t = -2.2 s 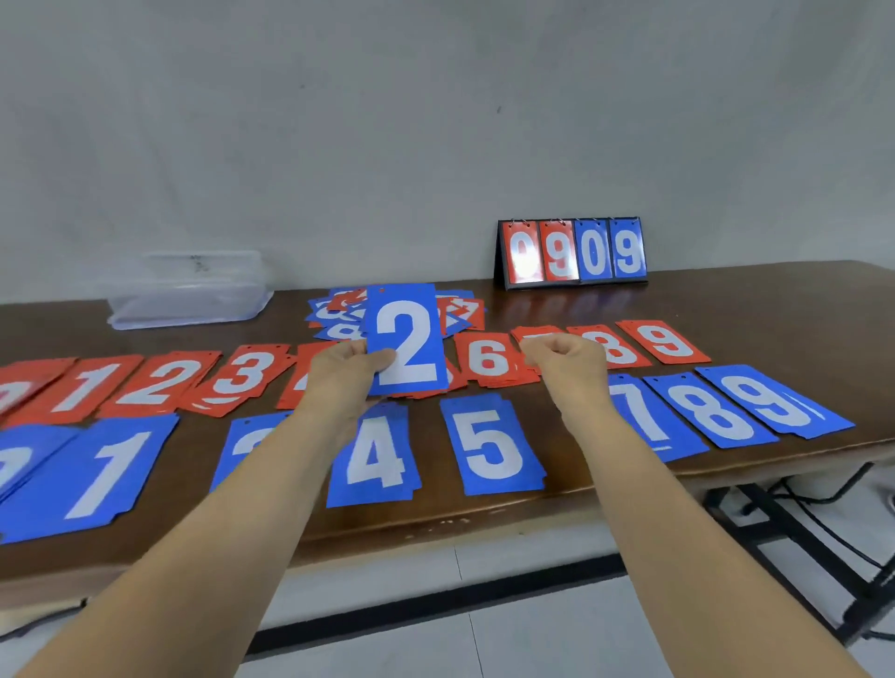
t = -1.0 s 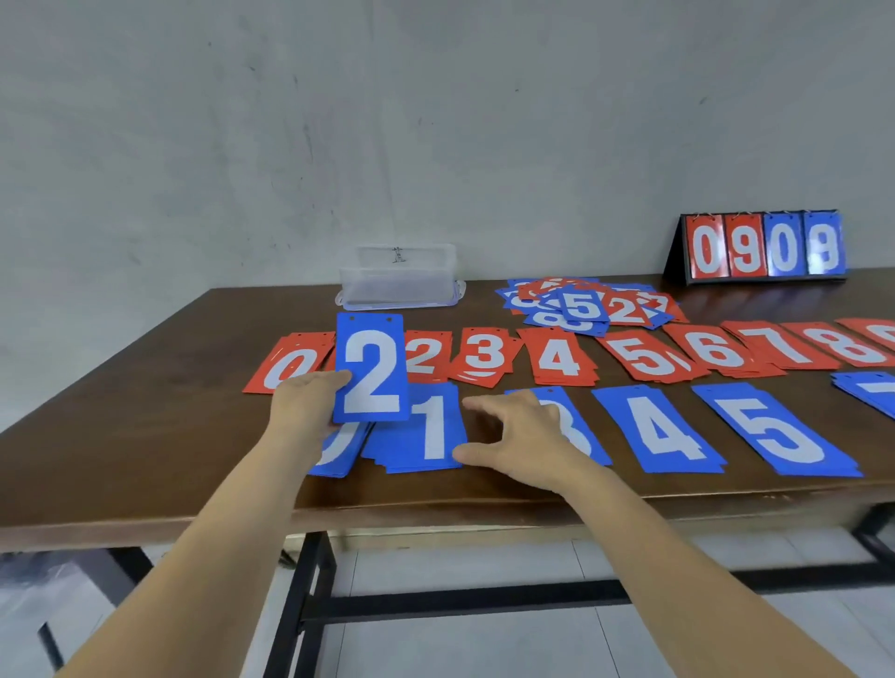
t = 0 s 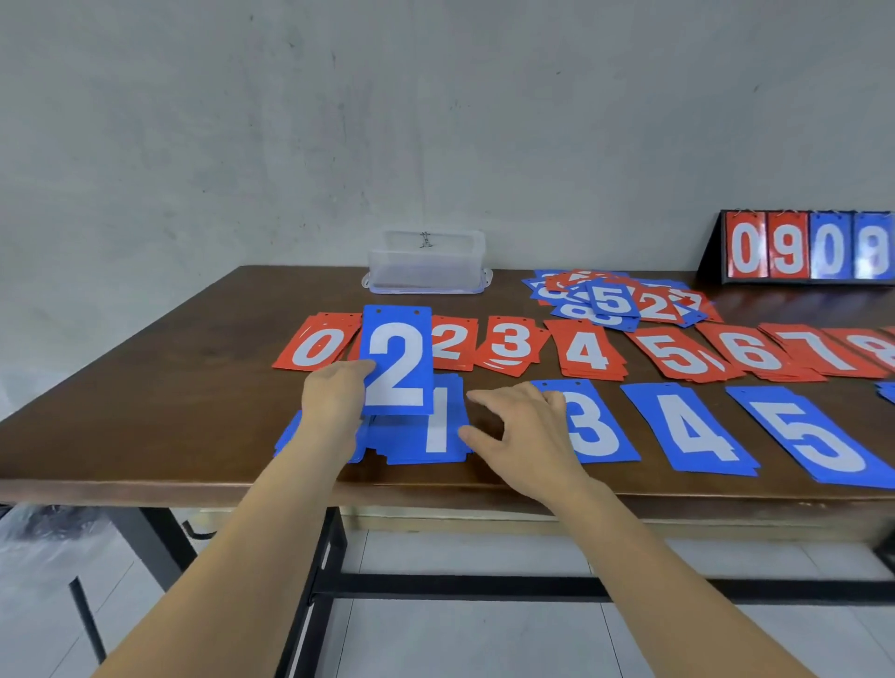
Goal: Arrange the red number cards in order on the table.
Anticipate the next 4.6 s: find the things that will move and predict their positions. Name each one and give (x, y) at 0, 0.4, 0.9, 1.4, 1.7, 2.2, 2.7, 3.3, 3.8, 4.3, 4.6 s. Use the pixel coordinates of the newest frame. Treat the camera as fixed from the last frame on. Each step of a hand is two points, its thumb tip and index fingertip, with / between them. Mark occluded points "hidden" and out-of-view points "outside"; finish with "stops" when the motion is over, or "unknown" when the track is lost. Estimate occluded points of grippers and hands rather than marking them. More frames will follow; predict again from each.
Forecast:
blue number 2 card: (397, 361) (478, 390) (516, 419) (535, 417) stops
blue number 5 card: (610, 298) (610, 298) (610, 298) (610, 298) (610, 298) (610, 298) (609, 295) (695, 257) (710, 260) (695, 263) (691, 266)
left hand: (376, 354)/(365, 365) (455, 375)/(457, 384) (494, 403)/(499, 415) (519, 410)/(493, 376) (584, 337)/(568, 303) (586, 291)/(581, 270) (570, 291)/(560, 275) (594, 293)/(576, 280) (631, 303)/(584, 288) (628, 303)/(582, 291) (628, 303)/(591, 291)
right hand: (457, 422)/(466, 384) (542, 415)/(545, 396) (571, 409)/(566, 389) (580, 404)/(573, 375) (637, 349)/(628, 321) (668, 291)/(668, 287) (599, 302)/(644, 294) (687, 262)/(695, 272) (711, 265)/(718, 274) (696, 266)/(703, 276) (691, 270)/(700, 278)

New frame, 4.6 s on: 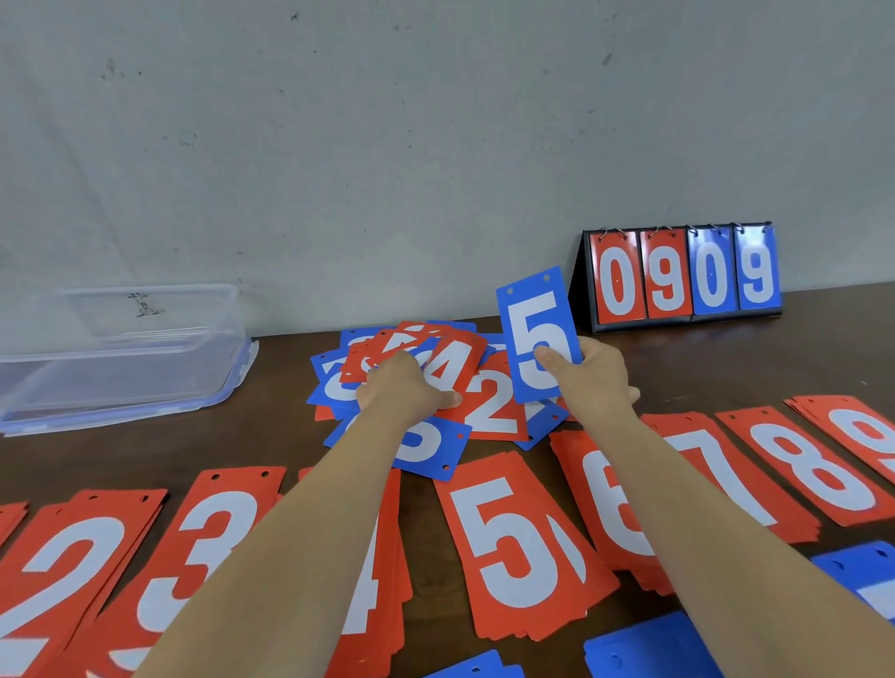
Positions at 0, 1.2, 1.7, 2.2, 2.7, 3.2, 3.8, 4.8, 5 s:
blue number 5 card: (540, 335) (562, 331) (548, 374) (529, 431) (540, 442) (593, 482) (685, 645) outside outside
red number 4 card: (447, 368) (437, 336) (395, 427) (332, 534) (342, 557) (347, 564) stops
left hand: (460, 391)/(413, 369) (421, 353)/(413, 356) (364, 452)/(360, 443) (288, 541)/(285, 549) (302, 557)/(286, 542) (348, 557)/(321, 506) outside/(474, 608) (407, 475)/(387, 431) (372, 420)/(354, 389)
right hand: (540, 343)/(555, 350) (568, 350)/(571, 358) (599, 408)/(597, 419) (597, 474)/(605, 489) (595, 490)/(600, 499) (680, 560)/(677, 565) outside (613, 465)/(614, 438) (550, 395)/(550, 383)

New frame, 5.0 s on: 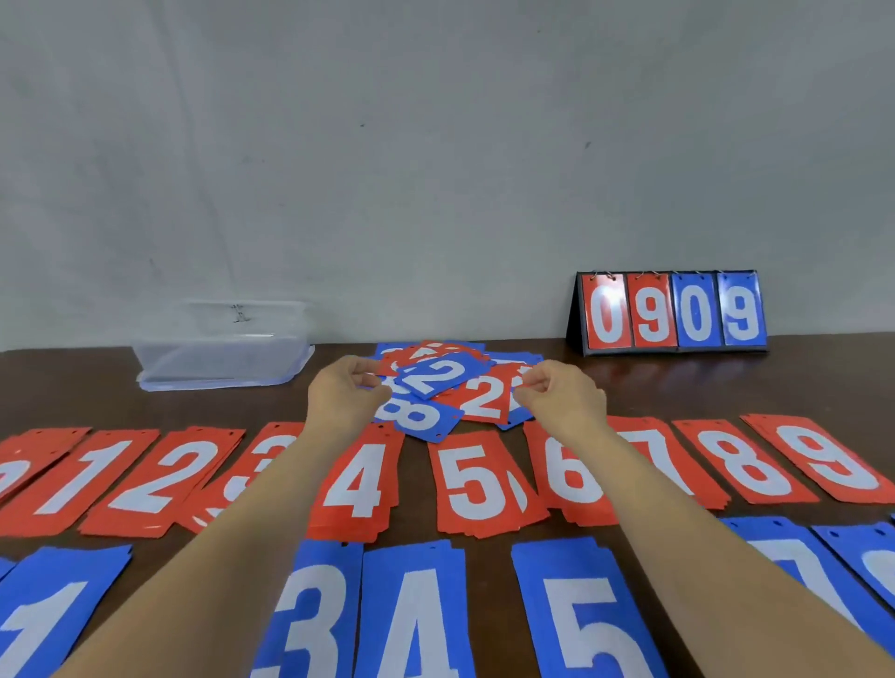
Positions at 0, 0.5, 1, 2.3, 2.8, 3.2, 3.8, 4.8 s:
blue number 2 card: (438, 373) (438, 373) (434, 372) (364, 351) (372, 351) (387, 362) (395, 352) (452, 360)
blue number 2 card: hidden hidden hidden (451, 347) (474, 326) (469, 333) (461, 346) hidden
blue number 2 card: hidden hidden hidden (435, 374) (459, 388) (452, 387) (449, 363) hidden
left hand: (385, 389)/(376, 368) (419, 374)/(395, 354) (428, 382)/(403, 366) (344, 352)/(339, 361) (353, 352)/(346, 362) (366, 360)/(360, 371) (376, 352)/(373, 363) (425, 369)/(428, 359)
right hand: (518, 384)/(522, 378) (477, 359)/(491, 351) (503, 368)/(512, 360) (486, 326)/(494, 344) (515, 314)/(511, 322) (471, 362)/(490, 374) (477, 333)/(483, 337) (479, 362)/(489, 372)

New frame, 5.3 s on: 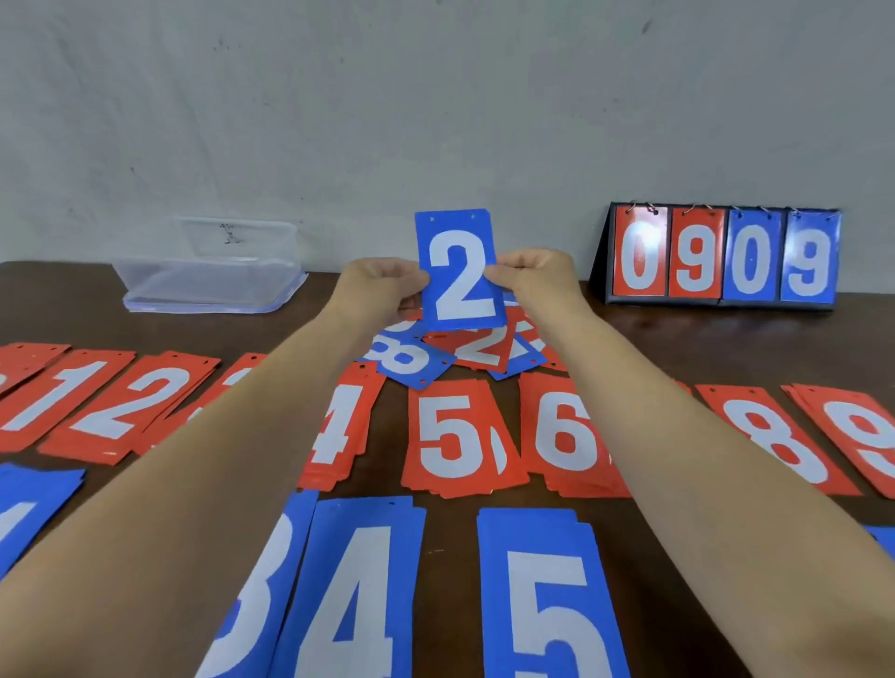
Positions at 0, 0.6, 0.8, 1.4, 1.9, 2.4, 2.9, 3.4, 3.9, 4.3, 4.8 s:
blue number 2 card: (460, 270) (324, 360) (229, 415) (157, 538) (173, 553) stops
blue number 8 card: (401, 356) (401, 356) (401, 356) (401, 356) (401, 356) (401, 356) (396, 356) (392, 337) (327, 279) (314, 296) (342, 301)
red number 3 card: (436, 298) (436, 298) (436, 298) (436, 298) (436, 298) (436, 298) (436, 298) (436, 298) (433, 295) (436, 301) (488, 339)
left hand: (425, 275)/(433, 275) (230, 377)/(239, 375) (105, 443)/(127, 436) (29, 567)/(45, 551) (119, 483)/(125, 425) (330, 351)/(323, 321) (327, 333)/(322, 310) (386, 320)/(383, 283) (307, 269)/(312, 265) (299, 281)/(301, 284) (328, 288)/(327, 292)
right hand: (487, 273)/(489, 271) (339, 378)/(339, 374) (242, 420)/(243, 429) (246, 460)/(236, 466) (299, 437)/(285, 456) (479, 345)/(476, 357) (398, 368)/(443, 341) (418, 322)/(417, 313) (418, 314)/(423, 311) (433, 312)/(445, 288) (505, 312)/(499, 300)

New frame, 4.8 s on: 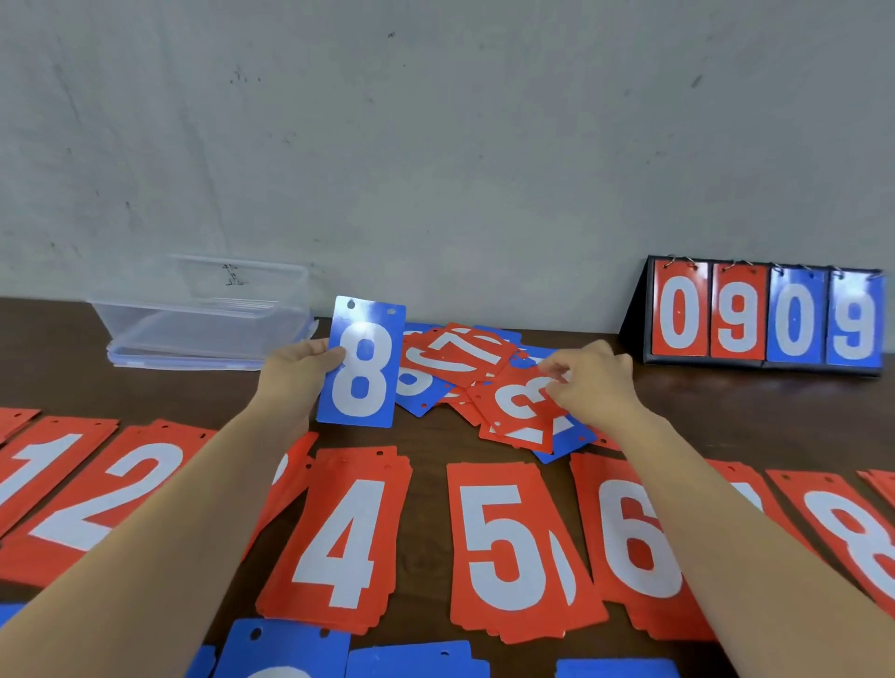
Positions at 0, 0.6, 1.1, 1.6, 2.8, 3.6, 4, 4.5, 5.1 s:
blue number 8 card: (362, 362) (375, 369) (408, 366) (441, 376) (137, 403) (327, 420) (613, 516) outside outside
red number 3 card: (522, 404) (539, 403) (585, 405) (593, 370) (231, 487) (215, 514) stops
left hand: (348, 349)/(347, 353) (362, 353)/(357, 355) (394, 347)/(393, 350) (426, 355)/(420, 357) (105, 390)/(108, 388) (301, 404)/(313, 400) (575, 480)/(564, 478) (806, 555)/(793, 534) (864, 611)/(827, 561)
right hand: (544, 377)/(536, 361) (526, 409)/(532, 365) (589, 387)/(602, 376) (628, 378)/(625, 376) (265, 494)/(274, 497) (377, 457)/(387, 445) (660, 513)/(657, 529) outside outside

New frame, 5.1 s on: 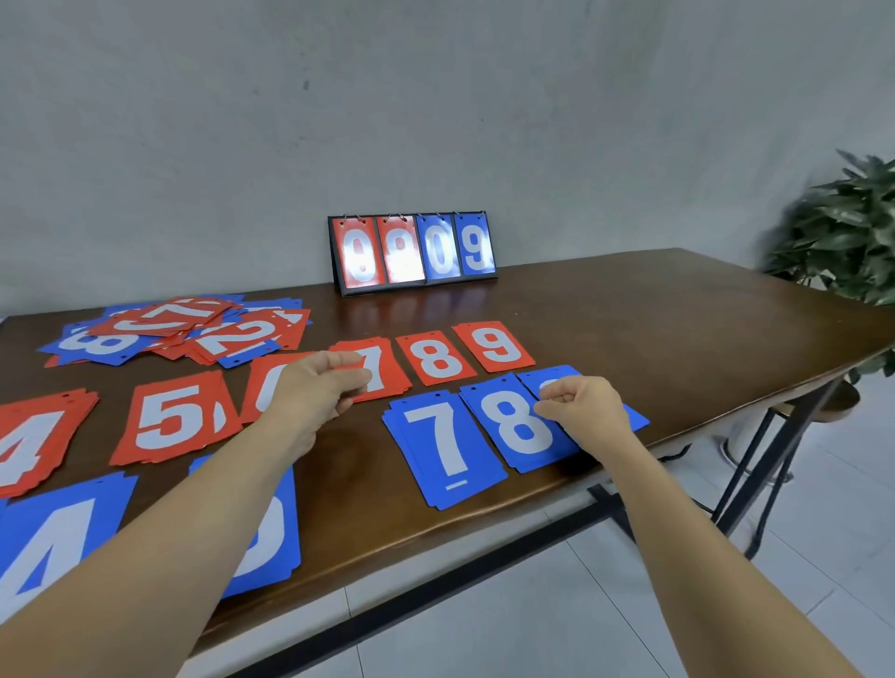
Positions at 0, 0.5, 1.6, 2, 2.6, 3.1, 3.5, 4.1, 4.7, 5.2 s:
red number 2 card: (234, 337) (234, 337) (240, 336) (207, 280) (127, 307) (119, 306) (132, 296) (124, 294) outside outside
blue number 5 card: (248, 354) (248, 354) (248, 354) (248, 354) (235, 338) (250, 302) (228, 281) (164, 275) (85, 296) outside
left hand: (367, 369)/(359, 354) (329, 346)/(324, 330) (133, 332)/(129, 322) (187, 288)/(165, 283) (119, 300)/(115, 308) (108, 297)/(103, 303) (122, 290)/(114, 296) (129, 289)/(127, 294) outside outside
right hand: (536, 404)/(538, 398) (460, 351)/(461, 344) (250, 332)/(296, 304) (231, 256)/(233, 257) (219, 344)/(270, 327) (275, 311)/(275, 301) (255, 282)/(257, 265) (204, 266)/(219, 259) (147, 283)/(146, 288) (1, 309)/outside

